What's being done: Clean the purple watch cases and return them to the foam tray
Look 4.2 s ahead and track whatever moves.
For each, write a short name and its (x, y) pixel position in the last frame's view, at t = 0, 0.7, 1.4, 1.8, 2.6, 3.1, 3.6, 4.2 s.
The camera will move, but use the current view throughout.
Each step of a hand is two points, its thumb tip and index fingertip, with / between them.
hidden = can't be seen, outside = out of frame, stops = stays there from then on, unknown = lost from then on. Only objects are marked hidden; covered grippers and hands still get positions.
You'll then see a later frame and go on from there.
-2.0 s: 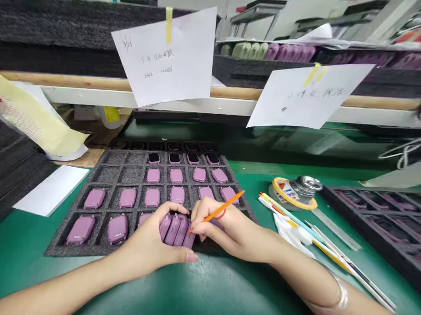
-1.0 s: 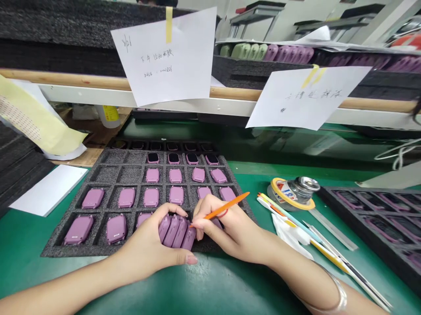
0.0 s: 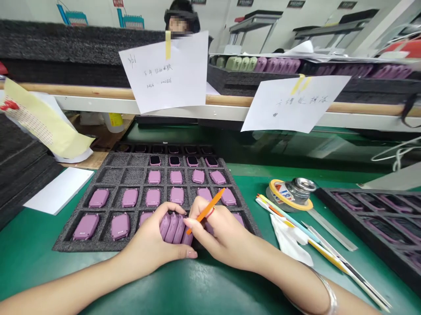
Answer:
orange plastic scraper: (207, 211) (209, 219) (213, 209) (211, 204) (212, 205) (277, 221) (264, 225) (264, 225)
small white cleaning pad: (301, 236) (301, 236) (301, 236) (301, 236) (301, 236) (302, 236) (303, 235) (319, 180)
left hand: (197, 252)/(183, 216) (199, 250)/(183, 218) (199, 249)/(182, 217) (199, 252)/(183, 217) (199, 253)/(182, 218) (192, 246)/(180, 214) (193, 238)/(178, 210) (190, 241)/(176, 210)
right hand: (188, 216)/(194, 225) (187, 227)/(197, 236) (190, 214)/(197, 224) (190, 213)/(198, 223) (191, 212)/(200, 223) (267, 218)/(288, 236) (303, 238)/(298, 231) (321, 182)/(314, 180)

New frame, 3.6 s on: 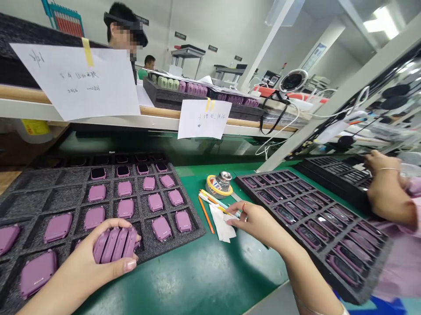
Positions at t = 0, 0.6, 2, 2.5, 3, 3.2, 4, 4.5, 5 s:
stack of purple watch cases: (116, 245) (116, 247) (122, 252) (123, 250) (123, 254) stops
small white cleaning pad: (230, 217) (233, 174) (132, 257) (134, 242) (133, 262) (136, 244) (149, 220) (169, 202) (208, 205)
left hand: (140, 253)/(126, 227) (137, 257)/(124, 227) (144, 266)/(132, 235) (142, 268)/(130, 236) (143, 267)/(130, 236) (142, 268)/(130, 236) (140, 268)/(128, 238) (140, 274)/(128, 239) (139, 270)/(129, 237)
right hand: (230, 219)/(227, 215) (233, 175)/(230, 174) (141, 249)/(136, 256) (143, 242)/(138, 252) (140, 252)/(137, 260) (143, 243)/(138, 251) (149, 220)/(147, 223) (168, 202)/(168, 202) (206, 205)/(207, 202)

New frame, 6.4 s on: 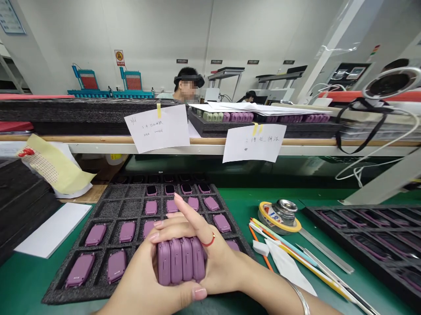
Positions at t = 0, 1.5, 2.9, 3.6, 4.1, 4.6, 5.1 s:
stack of purple watch cases: (181, 260) (175, 264) (178, 264) (177, 263) (176, 260) (170, 259) (173, 264)
small white cleaning pad: (261, 249) (260, 246) (199, 261) (215, 263) (255, 244) (234, 222) (234, 222)
white wiping cloth: (289, 267) (289, 267) (289, 267) (289, 267) (289, 267) (288, 270) (204, 258)
left hand: (201, 279)/(180, 233) (190, 282)/(178, 240) (194, 281)/(182, 249) (192, 281)/(180, 249) (193, 283)/(179, 239) (185, 273)/(172, 239) (187, 285)/(178, 245)
right hand: outside/(177, 198) (261, 241)/(256, 234) (196, 265)/(202, 267) (210, 258)/(220, 269) (246, 241)/(241, 227) (281, 243)/(277, 243) (216, 266)/(212, 270)

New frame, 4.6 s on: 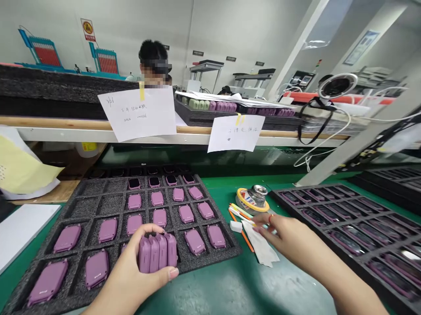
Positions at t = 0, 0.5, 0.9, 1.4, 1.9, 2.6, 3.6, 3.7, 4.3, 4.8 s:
stack of purple watch cases: (157, 253) (161, 258) (162, 257) (160, 253) (159, 252) (158, 254) (158, 261) (157, 262) (143, 267) (150, 267)
white wiping cloth: (261, 244) (193, 246) (179, 241) (184, 244) (184, 233) (182, 222) (257, 253) stops
left hand: (174, 265)/(159, 232) (176, 275)/(165, 237) (174, 274)/(164, 238) (176, 268)/(165, 237) (176, 268)/(166, 236) (176, 268)/(166, 237) (176, 280)/(161, 237) (177, 281)/(160, 238) (126, 244)/(156, 220) (132, 228)/(160, 221)
right hand: (255, 222)/(251, 223) (205, 253)/(201, 258) (178, 229)/(179, 234) (181, 235)/(183, 236) (181, 227)/(183, 230) (184, 227)/(185, 234) unknown

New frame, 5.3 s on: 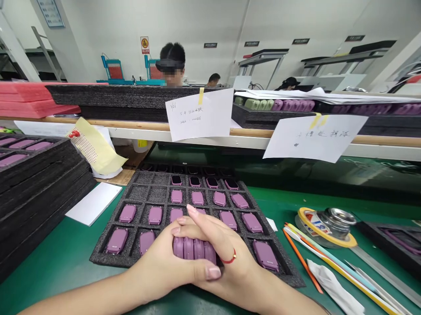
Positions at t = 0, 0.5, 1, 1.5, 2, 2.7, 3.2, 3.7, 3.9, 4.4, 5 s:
stack of purple watch cases: (194, 251) (196, 264) (197, 264) (196, 254) (196, 254) (190, 252) (191, 250) (190, 247) (190, 247) (189, 247) (194, 250)
left hand: (229, 270)/(220, 231) (225, 282)/(214, 239) (214, 275)/(212, 238) (208, 261)/(201, 225) (207, 260)/(206, 226) (191, 251)/(198, 226) (192, 249)/(197, 225) (194, 247)/(197, 223) (195, 247)/(197, 225) (195, 247)/(197, 225) (201, 255)/(200, 223)
right hand: (184, 265)/(190, 209) (237, 211)/(213, 182) (218, 218)/(189, 231) (210, 233)/(184, 228) (209, 231)/(190, 233) (207, 255)/(184, 216) (206, 254)/(184, 212) (205, 252)/(185, 212) (204, 250)/(184, 211) (205, 239)/(186, 208) (304, 245)/(310, 255)

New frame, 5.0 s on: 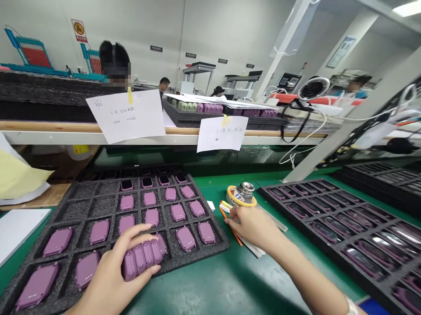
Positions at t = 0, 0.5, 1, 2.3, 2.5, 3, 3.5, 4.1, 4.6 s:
stack of purple watch cases: (142, 258) (144, 268) (148, 268) (147, 264) stops
orange plastic scraper: (231, 227) (271, 185) (264, 187) (198, 281) (199, 283) (200, 290) (199, 291) (199, 286) (200, 283)
left hand: (151, 259)/(147, 227) (155, 268)/(162, 248) (155, 268)/(163, 249) (155, 266)/(162, 248) stops
right hand: (230, 216)/(233, 223) (269, 174)/(260, 180) (240, 183)/(239, 195) (176, 274)/(171, 281) (176, 274)/(171, 280) (176, 275)/(170, 281) (171, 278)/(172, 284) (173, 270)/(175, 282) (175, 269)/(178, 281)

